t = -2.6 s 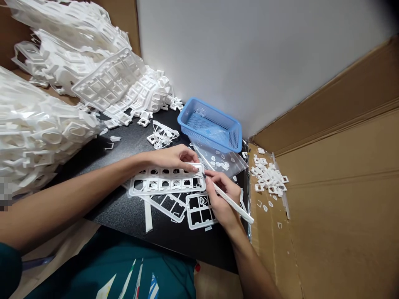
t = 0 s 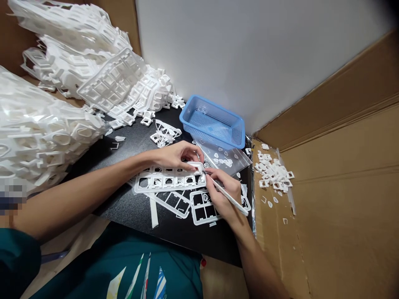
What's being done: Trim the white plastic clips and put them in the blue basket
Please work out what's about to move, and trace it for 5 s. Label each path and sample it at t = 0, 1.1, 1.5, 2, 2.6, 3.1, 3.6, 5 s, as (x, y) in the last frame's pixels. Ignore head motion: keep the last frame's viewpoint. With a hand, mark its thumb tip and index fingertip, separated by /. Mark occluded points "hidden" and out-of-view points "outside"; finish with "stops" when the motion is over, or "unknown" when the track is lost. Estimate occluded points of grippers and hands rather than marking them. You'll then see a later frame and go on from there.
white craft knife: (227, 196) (225, 194) (240, 194) (241, 187) (239, 178) (237, 179) (240, 183) (221, 192)
small white plastic clip: (198, 167) (185, 153) (192, 141) (204, 160) (203, 162) (202, 165) (204, 166) (203, 162)
left hand: (198, 173)/(203, 166) (184, 158)/(189, 154) (197, 140)/(198, 144) (204, 161)/(210, 158) (208, 165)/(206, 165) (206, 169)/(204, 168) (207, 171)/(203, 172) (208, 165)/(210, 161)
right hand: (208, 177)/(205, 182) (207, 178)/(206, 184) (217, 175)/(218, 181) (217, 169)/(219, 175) (217, 164)/(219, 169) (214, 168)/(215, 173) (215, 170)/(215, 174) (209, 173)/(205, 174)

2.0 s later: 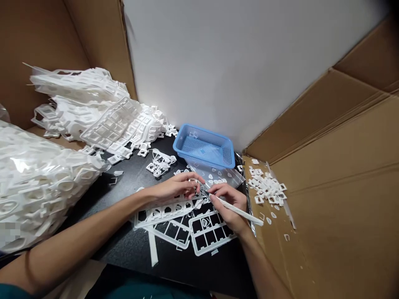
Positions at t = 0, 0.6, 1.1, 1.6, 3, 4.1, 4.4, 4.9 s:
white craft knife: (236, 209) (233, 200) (231, 201) (235, 205) (218, 215) (222, 214) (218, 218) (217, 214)
left hand: (199, 186)/(204, 183) (203, 190)/(202, 190) (202, 194)/(200, 193) (203, 195)/(200, 196) (204, 189)/(206, 184) (203, 191)/(206, 179) (203, 192)/(207, 184) (204, 190)/(206, 183)
right hand: (212, 193)/(215, 198) (212, 188)/(214, 192) (209, 193)/(211, 197) (210, 194)/(211, 198) (206, 196)/(202, 198) (207, 197)/(203, 197) (205, 198)/(200, 199) (207, 193)/(203, 193)

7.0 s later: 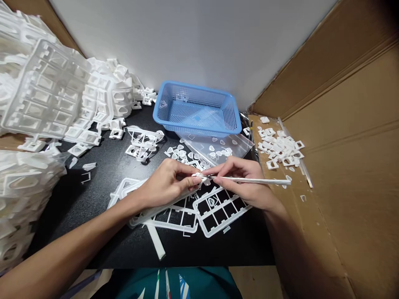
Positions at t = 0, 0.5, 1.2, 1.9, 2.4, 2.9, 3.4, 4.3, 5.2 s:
white craft knife: (251, 180) (249, 181) (240, 207) (230, 211) (224, 205) (232, 199) (246, 184) (248, 179) (208, 203)
small white plastic clip: (199, 177) (200, 177) (197, 173) (197, 172) (200, 171) (199, 168) (199, 172) (199, 167) (191, 159)
left hand: (205, 180)/(203, 188) (206, 181)/(205, 187) (203, 177)/(199, 185) (203, 176)/(199, 184) (205, 178)/(202, 184) (205, 173)/(203, 181) (206, 178)/(203, 177) (205, 173)/(206, 163) (194, 157)/(194, 165)
right hand: (214, 181)/(221, 182) (215, 181)/(222, 182) (211, 184)/(207, 187) (208, 184)/(202, 185) (208, 181)/(202, 181) (217, 171)/(210, 168) (229, 160)/(226, 158) (214, 168)/(213, 172) (204, 182)/(197, 181)

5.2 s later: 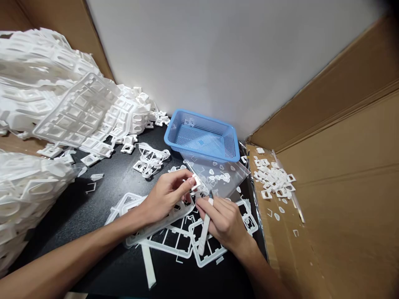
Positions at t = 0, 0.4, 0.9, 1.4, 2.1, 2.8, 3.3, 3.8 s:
white craft knife: (205, 227) (204, 225) (192, 227) stops
thin metal tool with yellow band: hidden hidden hidden hidden (236, 195) (229, 187) (231, 215) (230, 225)
left hand: (198, 181)/(197, 187) (196, 184)/(203, 179) (199, 186)/(197, 189) (194, 179)/(195, 184) (200, 184)/(193, 190) (193, 180)/(184, 186) (194, 186)/(186, 190) (196, 187)/(188, 191)
right hand: (203, 204)/(197, 203) (205, 202)/(197, 193) (238, 169)/(234, 167) (242, 158)/(245, 156) (219, 191)/(221, 190) (220, 185)/(217, 182) (215, 208)/(214, 200) (214, 209)/(209, 204)

